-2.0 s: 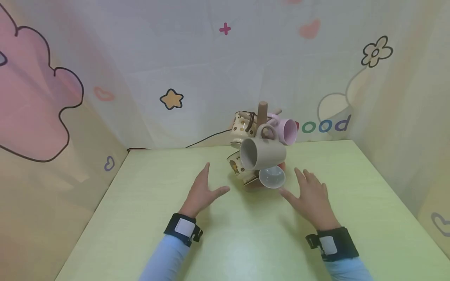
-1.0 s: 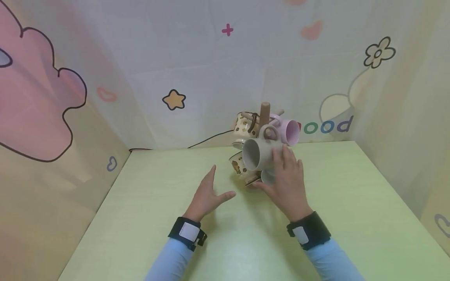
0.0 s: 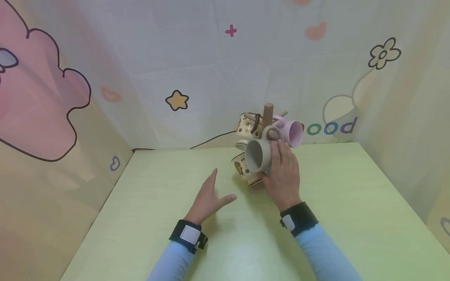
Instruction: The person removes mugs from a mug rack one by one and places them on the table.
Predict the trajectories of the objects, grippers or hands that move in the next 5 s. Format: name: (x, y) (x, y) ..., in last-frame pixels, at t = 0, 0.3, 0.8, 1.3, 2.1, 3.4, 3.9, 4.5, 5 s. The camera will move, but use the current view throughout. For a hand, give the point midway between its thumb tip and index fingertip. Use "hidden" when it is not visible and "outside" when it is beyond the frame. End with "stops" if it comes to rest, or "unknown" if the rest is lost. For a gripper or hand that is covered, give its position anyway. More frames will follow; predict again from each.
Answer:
plain beige mug: (263, 155) (262, 155) (261, 157) (263, 164) (261, 180) (247, 219) (248, 224) (249, 223) (245, 215)
right hand: (266, 158) (265, 158) (266, 161) (269, 167) (264, 182) (252, 208) (253, 211) (256, 207) (261, 201)

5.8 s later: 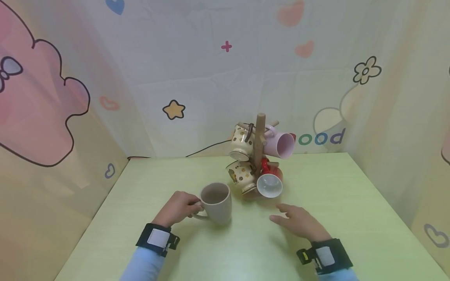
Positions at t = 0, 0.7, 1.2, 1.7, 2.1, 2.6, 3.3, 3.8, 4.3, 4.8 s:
plain beige mug: (217, 202) (190, 186) (173, 177) (162, 173) (156, 173) stops
left hand: (207, 205) (186, 192) (172, 182) (162, 178) (157, 177) (156, 179) (157, 183) (160, 194) (176, 195) (191, 187)
right hand: (273, 208) (289, 200) stops

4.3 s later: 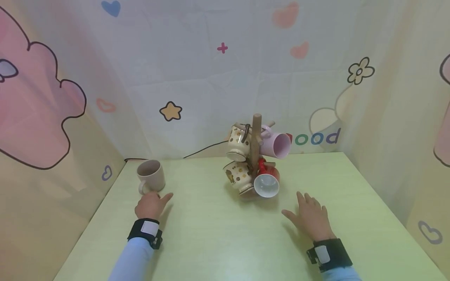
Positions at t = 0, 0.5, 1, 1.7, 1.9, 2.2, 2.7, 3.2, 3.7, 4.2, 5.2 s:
left hand: (173, 196) (188, 188) (201, 175) (219, 146) (225, 140) (233, 132) (242, 128) (243, 129) (243, 130) (242, 131) (239, 133)

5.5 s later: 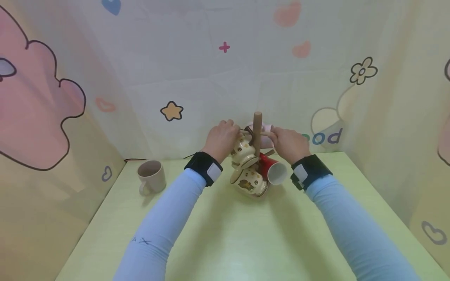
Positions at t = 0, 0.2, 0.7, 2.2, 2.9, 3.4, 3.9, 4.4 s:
cream polka-dot mug: (243, 150) (244, 151) (247, 152) (257, 156) (250, 154) (246, 154) stops
left hand: (241, 135) (242, 136) (242, 137) (252, 139) (236, 124) (242, 120) (245, 122) (243, 125)
right hand: (270, 136) (271, 136) (271, 132) (271, 126) (267, 132) (253, 142) stops

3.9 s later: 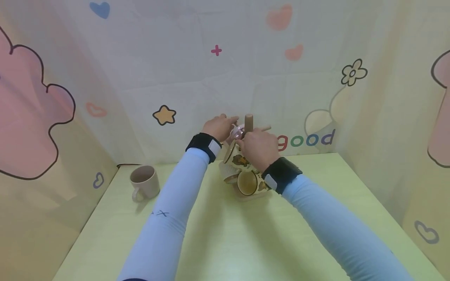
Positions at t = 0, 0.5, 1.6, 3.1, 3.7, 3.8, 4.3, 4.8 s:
cream polka-dot mug: (240, 158) (239, 157) (243, 154) (252, 152) (255, 151) stops
left hand: (238, 124) (237, 127) (230, 131) (230, 136) (231, 137) stops
right hand: (246, 147) (246, 147) (254, 145) (262, 139) (262, 137) stops

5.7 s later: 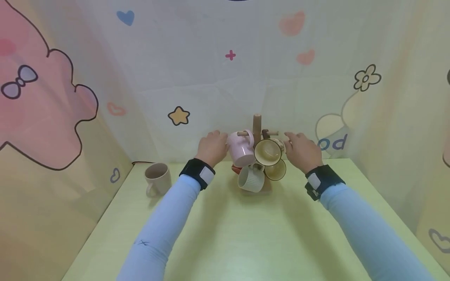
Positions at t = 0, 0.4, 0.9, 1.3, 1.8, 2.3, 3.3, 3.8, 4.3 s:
cream polka-dot mug: (269, 152) (269, 152) (269, 152) (269, 152) (268, 152) (273, 149) (291, 159) (289, 174) (281, 186)
left hand: (231, 144) (222, 156) (227, 169) (227, 174) (225, 176) (226, 177) (226, 188) (227, 192) (229, 193)
right hand: (285, 138) (286, 148) (274, 153) (271, 153) (268, 154) (273, 150) (287, 159) (287, 172) (279, 183)

